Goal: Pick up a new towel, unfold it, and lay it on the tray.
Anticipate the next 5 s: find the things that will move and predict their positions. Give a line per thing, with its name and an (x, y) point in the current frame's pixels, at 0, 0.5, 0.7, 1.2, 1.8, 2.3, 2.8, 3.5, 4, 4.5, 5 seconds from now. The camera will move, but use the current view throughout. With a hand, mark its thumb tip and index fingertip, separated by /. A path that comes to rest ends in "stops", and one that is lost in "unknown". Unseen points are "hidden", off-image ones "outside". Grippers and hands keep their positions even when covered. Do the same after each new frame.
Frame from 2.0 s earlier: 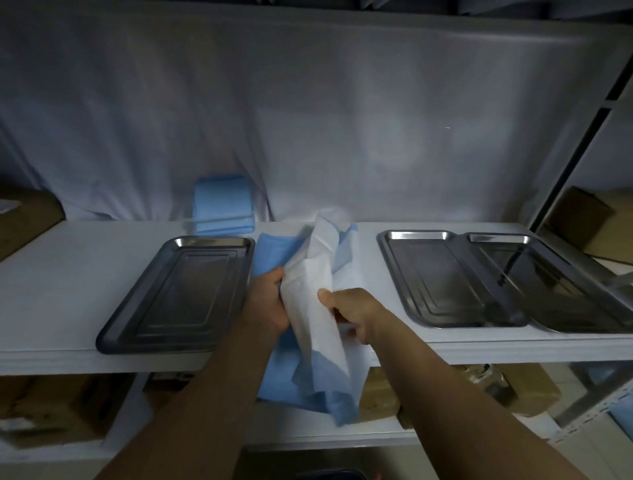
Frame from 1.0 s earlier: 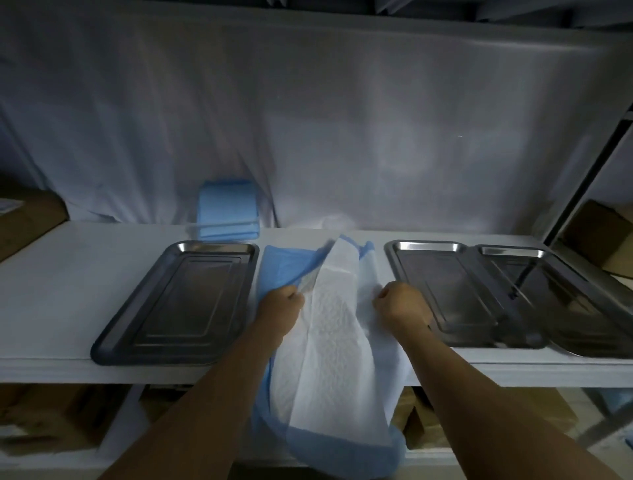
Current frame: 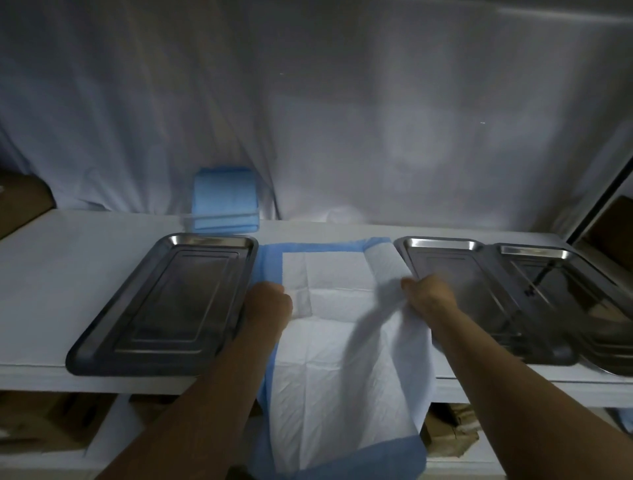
blue and white towel pad: (344, 351) (342, 353) (342, 353) (339, 332) (340, 317) (334, 318) (337, 320) (341, 324) (340, 322) (339, 323) (339, 330)
left hand: (275, 293)/(278, 290) (271, 298)/(268, 301) (268, 298)/(258, 297) (324, 302)/(308, 277) (327, 300)/(311, 276) (332, 335)/(319, 339) (347, 335)/(335, 346) (336, 339)/(337, 346) (349, 349)/(340, 354) (353, 367)/(342, 336) (249, 386)/(246, 400)
right hand: (405, 278)/(414, 291) (420, 280)/(417, 285) (405, 289)/(403, 268) (401, 274)/(387, 263) (374, 279)/(376, 284) (446, 371)/(418, 364) (449, 394)/(435, 378) (463, 371)/(468, 369) (469, 393)/(470, 389) (493, 417)/(485, 422) (430, 377)/(443, 407)

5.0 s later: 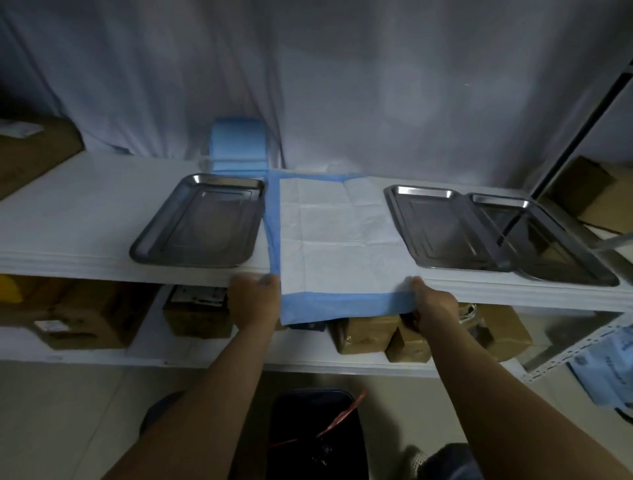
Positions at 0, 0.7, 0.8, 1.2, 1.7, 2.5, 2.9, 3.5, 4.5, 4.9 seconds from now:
blue and white towel pad: (338, 242) (337, 243) (337, 244) (341, 244) (337, 249) (336, 219) (353, 210) (338, 219) (336, 223) (333, 216)
left hand: (270, 278)/(268, 288) (275, 263)/(286, 266) (263, 269)/(275, 273) (287, 297)/(268, 290) (256, 267)/(269, 288) (267, 229)/(271, 211) (277, 209)/(277, 211) (277, 203)/(279, 205) (286, 202)/(284, 191) (337, 219)/(322, 206)
right hand: (405, 278)/(413, 301) (290, 281)/(296, 269) (313, 256)/(315, 261) (333, 248)/(332, 258) (296, 279)/(302, 297) (410, 240)/(408, 229) (435, 202)/(433, 201) (393, 206)/(388, 211) (385, 199)/(392, 193) (373, 186)/(375, 176)

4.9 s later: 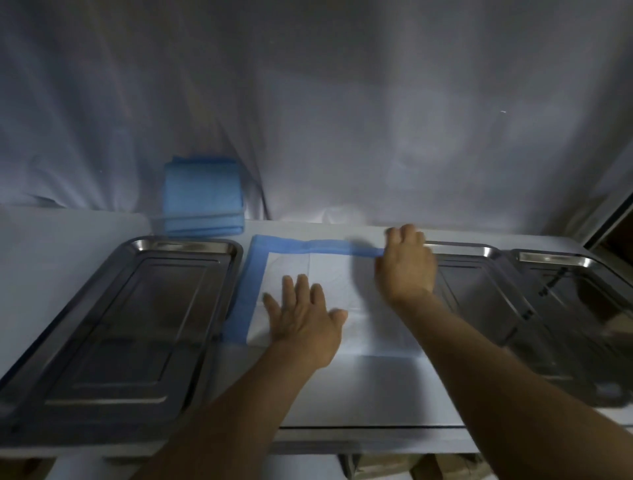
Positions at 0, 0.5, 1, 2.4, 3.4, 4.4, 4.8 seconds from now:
blue and white towel pad: (331, 295) (329, 294) (330, 289) (546, 282) (574, 328) (577, 332) (597, 328)
left hand: (337, 304)/(315, 279) (320, 303)/(303, 274) (356, 328)/(353, 321) (541, 283)/(549, 275) (570, 287)/(546, 273) (564, 302)/(537, 274) (572, 313)/(558, 297)
right hand: (387, 251)/(388, 236) (363, 304)/(370, 277) (365, 303)/(362, 309) (626, 294)/outside outside (571, 286)/(574, 272) (584, 317)/(570, 292)

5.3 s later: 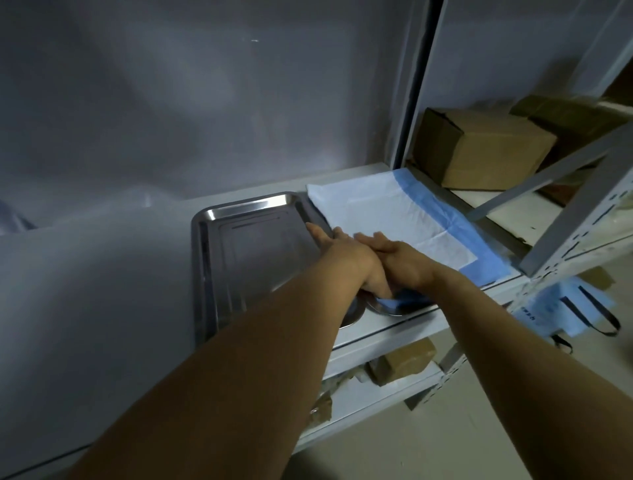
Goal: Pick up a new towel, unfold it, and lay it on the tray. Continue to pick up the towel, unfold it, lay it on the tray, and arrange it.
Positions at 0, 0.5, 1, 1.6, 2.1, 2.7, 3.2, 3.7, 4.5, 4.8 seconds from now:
left hand: (389, 296)/(364, 247) (390, 298)/(355, 263) (393, 292)/(359, 249) (226, 295)/(217, 286) outside outside outside outside outside unknown
right hand: (365, 250)/(351, 236) (388, 256)/(401, 230) (387, 256)/(406, 232) (286, 255)/(292, 271) (9, 258)/(37, 268) outside outside outside outside outside

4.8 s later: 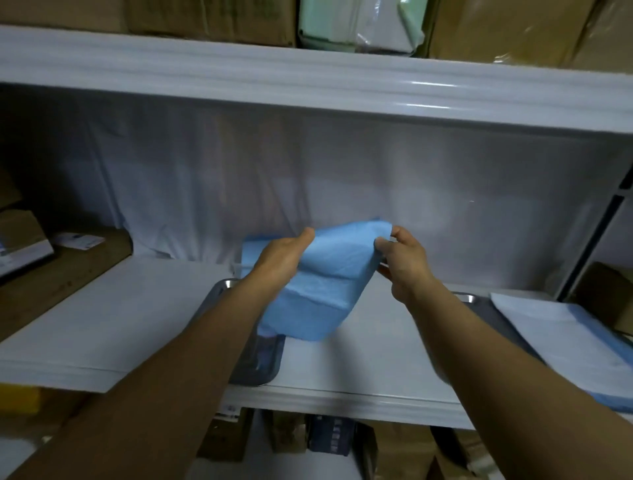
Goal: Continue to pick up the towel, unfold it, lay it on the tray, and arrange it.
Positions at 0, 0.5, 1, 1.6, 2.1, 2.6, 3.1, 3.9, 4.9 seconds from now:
blue and white towel pad: (324, 279) (363, 280) (370, 288) (349, 292) (359, 291) (382, 323) (383, 336) (399, 356) (355, 372)
left hand: (317, 227)/(312, 255) (341, 246)/(334, 226) (333, 252)/(325, 254) (292, 252)/(300, 247) (264, 233)/(261, 222) (283, 241)/(242, 229) (328, 272)/(316, 261) (406, 366)/(395, 338) (308, 317)/(304, 319)
right hand: (376, 246)/(371, 233) (390, 242)/(392, 232) (388, 266)/(389, 248) (411, 256)/(420, 233) (476, 233)/(473, 235) (483, 238)/(480, 242) (487, 276)/(493, 278) (456, 283)/(462, 293) (392, 334)/(407, 343)

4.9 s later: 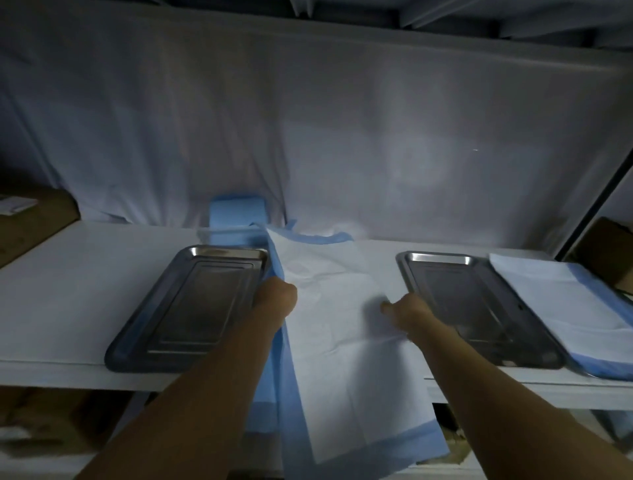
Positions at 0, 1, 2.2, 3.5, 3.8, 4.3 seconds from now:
blue and white towel pad: (341, 346) (346, 348) (345, 348) (349, 357) (343, 359) (330, 356)
left hand: (286, 288)/(282, 291) (279, 297)/(264, 278) (283, 309)/(278, 302) (312, 377)/(309, 353) (368, 469)/(342, 358) (378, 405)/(385, 385)
right hand: (383, 304)/(399, 313) (407, 315)/(414, 318) (406, 320)/(405, 309) (445, 374)/(452, 371) (438, 386)/(438, 374) (413, 376)/(400, 372)

